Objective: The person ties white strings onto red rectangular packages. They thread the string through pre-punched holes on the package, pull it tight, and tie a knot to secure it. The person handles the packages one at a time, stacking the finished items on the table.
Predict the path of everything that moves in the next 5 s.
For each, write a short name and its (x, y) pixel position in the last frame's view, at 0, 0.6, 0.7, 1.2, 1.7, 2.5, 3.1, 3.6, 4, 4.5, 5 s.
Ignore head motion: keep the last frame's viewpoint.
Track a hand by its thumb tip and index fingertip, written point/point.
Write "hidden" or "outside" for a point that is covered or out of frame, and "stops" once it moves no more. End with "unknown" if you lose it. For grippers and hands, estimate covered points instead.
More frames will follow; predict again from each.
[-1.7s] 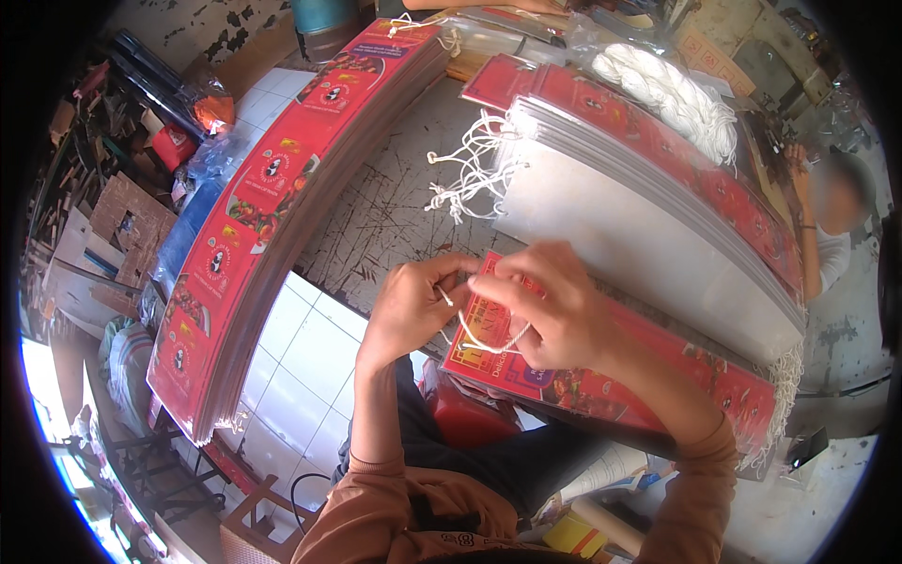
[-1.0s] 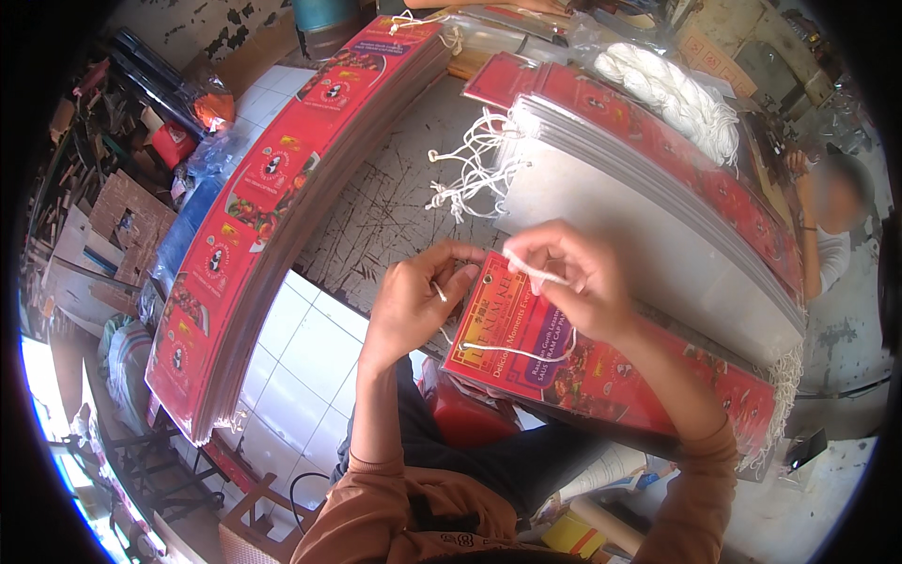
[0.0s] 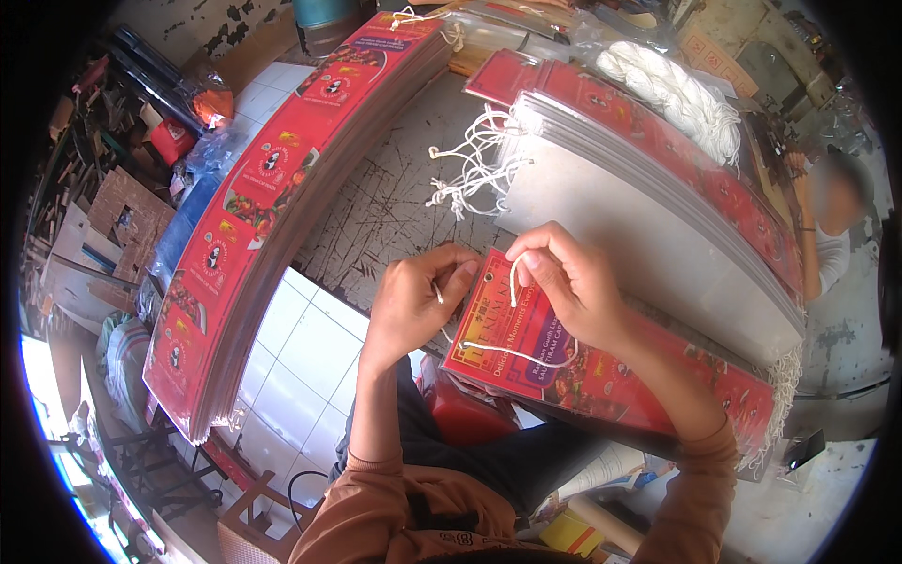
white string: (555, 364) (552, 360) (552, 360) (552, 360) (549, 361) (550, 358) (450, 271) (491, 289) (503, 289) (521, 277) (499, 323)
left hand: (467, 269)/(474, 261) (466, 276)/(475, 264) (466, 276)/(475, 264) (467, 277)/(475, 262) (466, 281)/(478, 264) (450, 263)/(449, 256) (310, 260)/(317, 254) (477, 296)/(473, 281) (496, 302)/(493, 287) (510, 268)/(545, 239) (447, 277)/(565, 259)
right hand: (525, 257)/(517, 253) (510, 278)/(513, 267) (510, 279)/(513, 267) (506, 280)/(511, 271) (500, 275)/(515, 268) (515, 256)/(526, 261) (524, 261)/(534, 249) (500, 326)/(498, 296) (515, 304)/(521, 285) (509, 313)/(524, 302) (500, 344)/(508, 328)

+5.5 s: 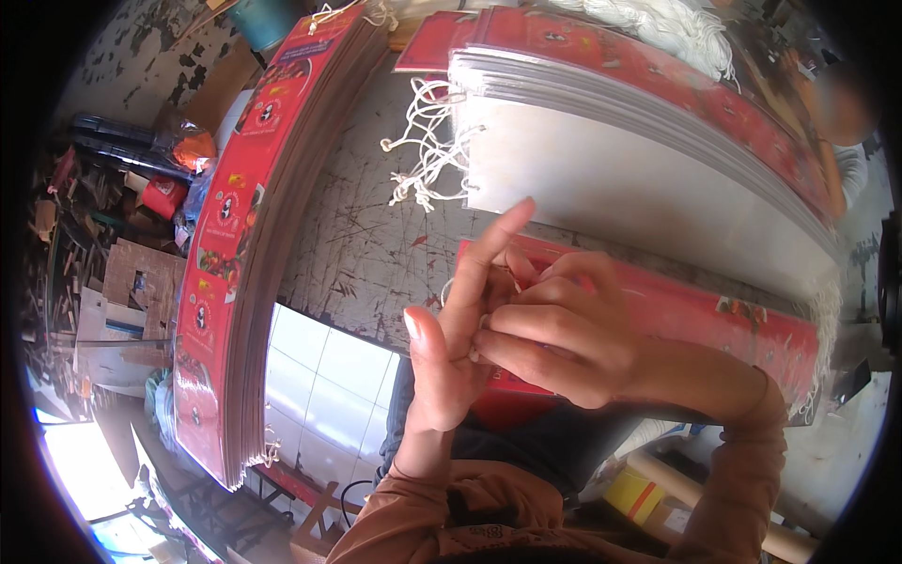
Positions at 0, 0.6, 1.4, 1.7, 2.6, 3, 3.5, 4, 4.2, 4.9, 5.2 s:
white string: (475, 338) (486, 306) (441, 310) (438, 325) (463, 320) (453, 305) (452, 307) (451, 320) (452, 313) (458, 317) (461, 309)
left hand: (364, 321)/(515, 212) (496, 480)/(488, 395) (401, 353)/(425, 351) (424, 327)/(425, 326) (448, 310)/(446, 302) (431, 294)/(430, 283) (443, 303)/(425, 274) (449, 298)/(422, 284) (449, 294)/(427, 274) (451, 294)/(438, 275) (460, 296)/(441, 278)
right hand: (498, 356)/(485, 341) (496, 360)/(512, 345) (460, 388)/(465, 381) (457, 343)/(472, 324) (460, 301)/(482, 279) (460, 305)/(473, 288) (463, 313)/(468, 291) (470, 321)/(466, 302) (461, 313)/(467, 292) (466, 304)/(470, 293) (474, 295)/(470, 283)

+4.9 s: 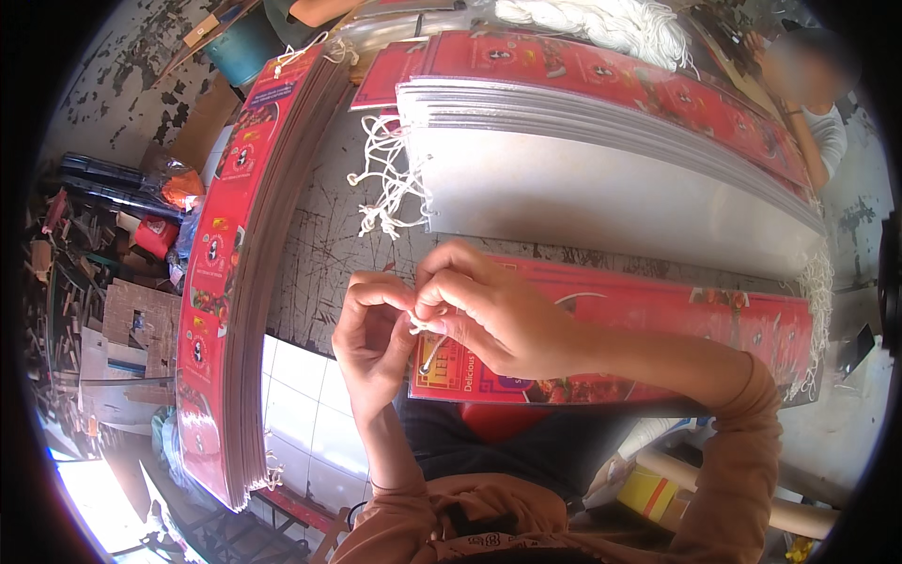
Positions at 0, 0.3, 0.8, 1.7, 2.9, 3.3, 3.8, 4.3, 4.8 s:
red rectangular package with white back: (609, 336) (609, 336) (609, 336) (609, 336) (609, 336) (609, 336) (643, 339) (641, 331) (657, 287)
white string: (426, 336) (429, 331) (438, 325) (434, 315) (436, 322) (370, 308) (376, 308) (370, 293) (415, 280)
left hand: (419, 315)/(404, 298) (428, 316)/(408, 300) (425, 313)/(410, 297) (398, 303)/(387, 291) (420, 323)/(407, 315) (333, 284)/(327, 266) (343, 282)/(355, 279) stops
right hand: (432, 323)/(434, 313) (439, 314)/(433, 304) (440, 304)/(443, 293) (455, 293)/(442, 270) (453, 301)/(445, 289) (427, 355)/(418, 333) (632, 397)/(676, 352) (655, 388)/(699, 356) (737, 282)/(750, 284)

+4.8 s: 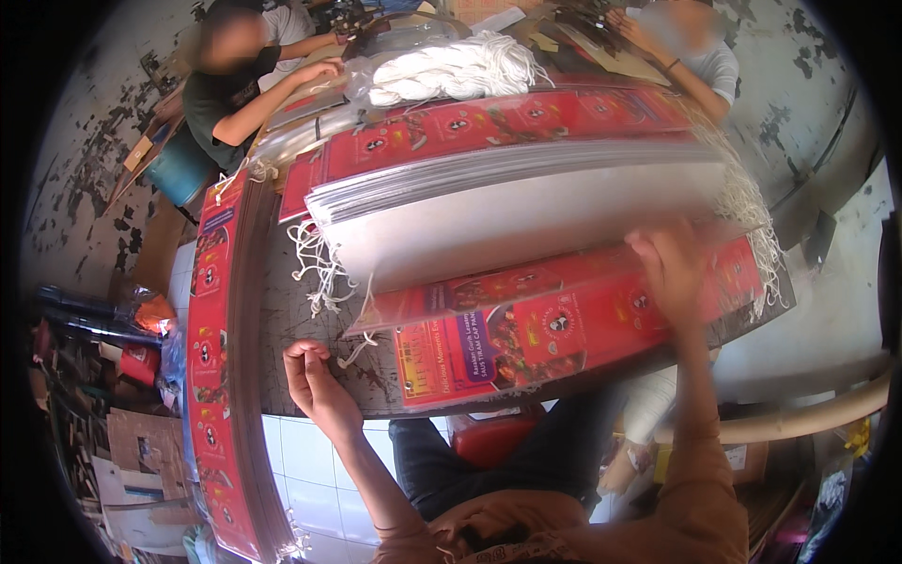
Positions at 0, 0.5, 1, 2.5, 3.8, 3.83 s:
red rectangular package with white back: (564, 279) (540, 232) (572, 233) stops
white string: (359, 338) (343, 297) stops
left hand: (307, 350)/(315, 345) (306, 351)/(315, 347) (295, 366)/(303, 362) (464, 527)/(498, 486) (513, 500)/(527, 478) (511, 499)/(525, 477)
right hand: (628, 244)/(642, 239) (627, 187)/(642, 154) (730, 352)/(723, 355) (665, 385)/(664, 371) (692, 422)/(688, 417) (711, 421)/(705, 414)

